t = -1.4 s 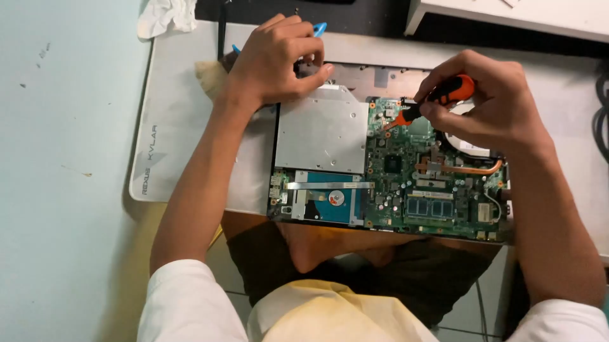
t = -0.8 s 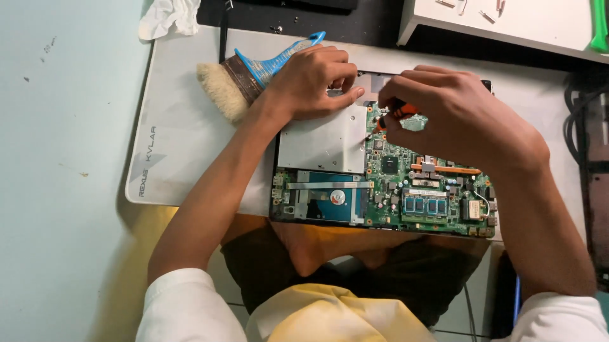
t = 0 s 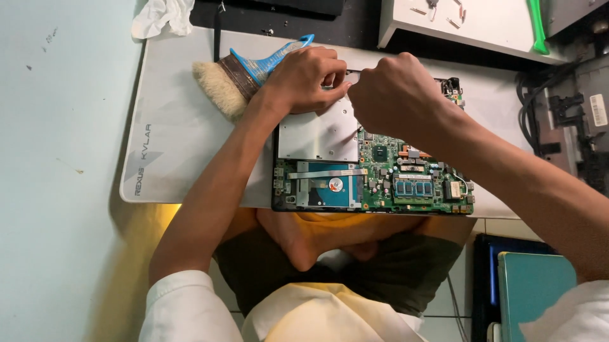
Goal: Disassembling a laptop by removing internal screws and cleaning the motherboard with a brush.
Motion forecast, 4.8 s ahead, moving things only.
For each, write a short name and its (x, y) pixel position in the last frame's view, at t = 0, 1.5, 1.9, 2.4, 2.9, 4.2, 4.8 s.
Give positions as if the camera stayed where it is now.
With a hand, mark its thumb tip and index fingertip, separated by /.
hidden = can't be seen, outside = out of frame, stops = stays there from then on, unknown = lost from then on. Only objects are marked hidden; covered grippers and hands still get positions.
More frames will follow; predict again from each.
orange and black screwdriver: hidden (391, 108) (383, 102) (370, 96) (371, 92) (377, 95) (375, 96)
left hand: (345, 84)/(333, 84) (346, 84)/(338, 86) (351, 123)/(355, 123) (350, 124)/(353, 121) (354, 125)/(347, 114) (362, 132)/(354, 115) (365, 134)/(355, 119)
right hand: (365, 94)/(383, 104) (363, 122)/(386, 93) (360, 99)/(376, 87) (367, 103)/(355, 72) (349, 104)/(363, 59) (356, 96)/(363, 57) (380, 102)/(362, 71)

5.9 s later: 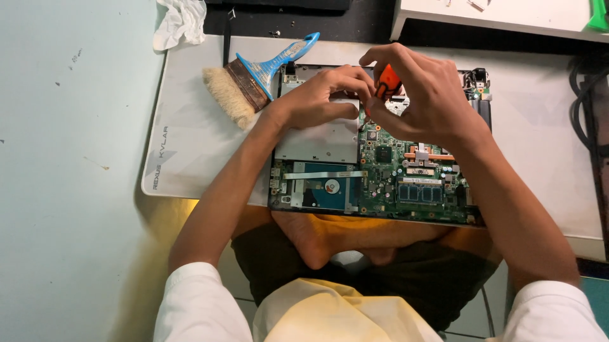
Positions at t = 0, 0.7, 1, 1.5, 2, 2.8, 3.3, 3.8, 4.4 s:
orange and black screwdriver: (383, 89) (378, 87) (385, 87) (394, 82) (424, 47) (405, 59) (434, 37) (458, 38) (442, 45)
blue-handled brush: (254, 77) (254, 77) (254, 77) (254, 77) (254, 77) (254, 77) (254, 77) (267, 70) (200, 93)
left hand: (359, 118)/(368, 110) (354, 122)/(366, 111) (362, 123)/(362, 121) (363, 131)/(361, 124) (335, 63)/(332, 58) (272, 28)/(272, 24) (264, 22)/(269, 13) (302, 64)/(282, 45) (209, 61)/(184, 52)
right hand: (366, 97)/(368, 62) (378, 106)/(373, 62) (372, 98)/(378, 66) (391, 87)/(387, 64) (418, 46)/(430, 25) (402, 56)/(405, 37) (418, 36)/outside (429, 33)/(446, 26) (421, 49)/(430, 40)

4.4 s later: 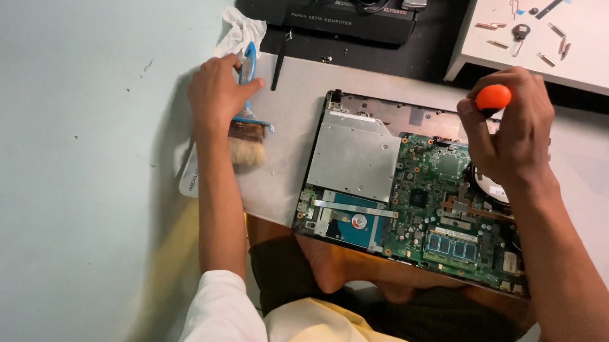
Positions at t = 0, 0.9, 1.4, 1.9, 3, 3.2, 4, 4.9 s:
orange and black screwdriver: (492, 100) (460, 97) (464, 94) (464, 95) (457, 99) (456, 98) (447, 104) (450, 103)
silver optical drive: (354, 158) (351, 153) (349, 154) (348, 154) (326, 146) (327, 147) (238, 115) (184, 110)
left hand: (258, 83)/(238, 73) (350, 195)/(366, 128) (341, 191)/(360, 141) (337, 187)/(352, 145) (313, 198)/(326, 116) (308, 191)/(321, 102) (259, 148)/(225, 107) (220, 139)/(176, 106)
right hand: (469, 100)/(480, 93) (448, 104)/(461, 88) (451, 101)/(465, 88) (451, 104)/(464, 90) (445, 110)/(457, 94) (444, 109)/(457, 93) (438, 117)/(450, 104) (441, 117)/(453, 102)

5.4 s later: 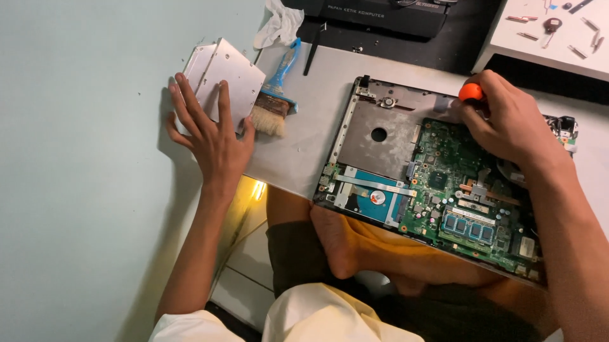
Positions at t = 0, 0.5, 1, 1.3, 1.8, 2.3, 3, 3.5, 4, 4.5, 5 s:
orange and black screwdriver: (471, 94) (477, 91) (482, 96) (475, 105) (474, 103) (468, 104) (467, 104) (457, 107) (522, 74) (562, 66) (522, 68)
left hand: (243, 119)/(224, 81) (347, 84)/(346, 85) (389, 45)/(374, 56) (366, 29)/(362, 37) (352, 50)/(346, 53) (352, 54)/(346, 59) (352, 51)/(347, 56) (386, 48)/(384, 45) (510, 47)/(506, 42) (410, 54)/(407, 58) (402, 84)/(393, 87)
right hand: (461, 109)/(474, 92) (466, 105)/(477, 89) (466, 105)/(469, 84) (460, 115)/(462, 93) (463, 114)/(465, 91) (457, 115)/(461, 94) (455, 116)/(459, 96) (450, 120)/(449, 98) (508, 82)/(518, 70) (533, 68)/(541, 58) (506, 83)/(509, 55)

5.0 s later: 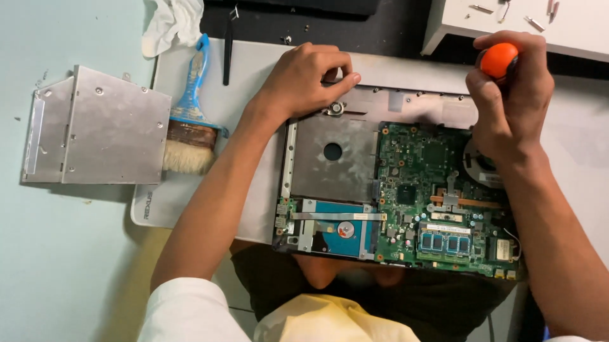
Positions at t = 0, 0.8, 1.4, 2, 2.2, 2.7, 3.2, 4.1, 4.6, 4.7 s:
orange and black screwdriver: (499, 62) (426, 53) (382, 56) (383, 53) (382, 55) (374, 67) (363, 79) (365, 80) (365, 71) (370, 69)
left hand: (354, 76)/(343, 79) (333, 95)/(344, 83) (342, 100)/(342, 83) (347, 92)/(345, 85) (343, 92)/(345, 83) (353, 102)/(356, 93) (350, 96)/(354, 99) (350, 83)/(355, 94) (346, 85)/(353, 87) (348, 85)/(358, 92)
right hand: (479, 78)/(484, 44) (423, 62)/(439, 11) (382, 61)/(387, 21) (382, 48)/(389, 18) (379, 55)/(385, 21) (360, 77)/(370, 53) (358, 78)/(402, 87) (349, 50)/(383, 61) (360, 79)/(357, 62) (372, 80)/(362, 56)

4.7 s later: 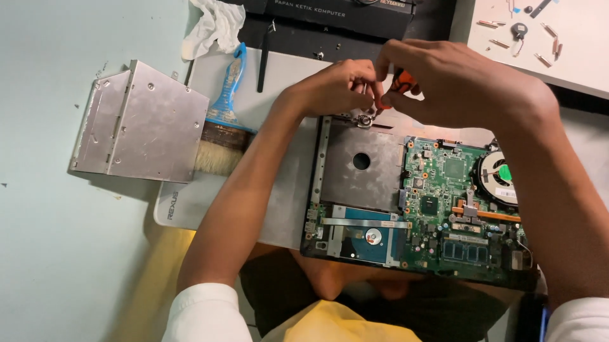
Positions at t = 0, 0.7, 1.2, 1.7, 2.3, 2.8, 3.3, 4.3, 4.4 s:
left hand: (369, 102)/(377, 108) (357, 110)/(375, 101) (362, 111)/(374, 97) (372, 107)/(381, 98) (363, 102)/(374, 95) (369, 108)/(376, 96) (366, 109)/(376, 96) stops
right hand: (398, 97)/(391, 75) (384, 89)/(395, 83) (401, 90)/(385, 74) (401, 85)/(390, 79) (359, 77)/(407, 81) (385, 84)/(388, 67) (388, 95)/(380, 82) (380, 83)/(394, 67) (395, 106)/(372, 86)

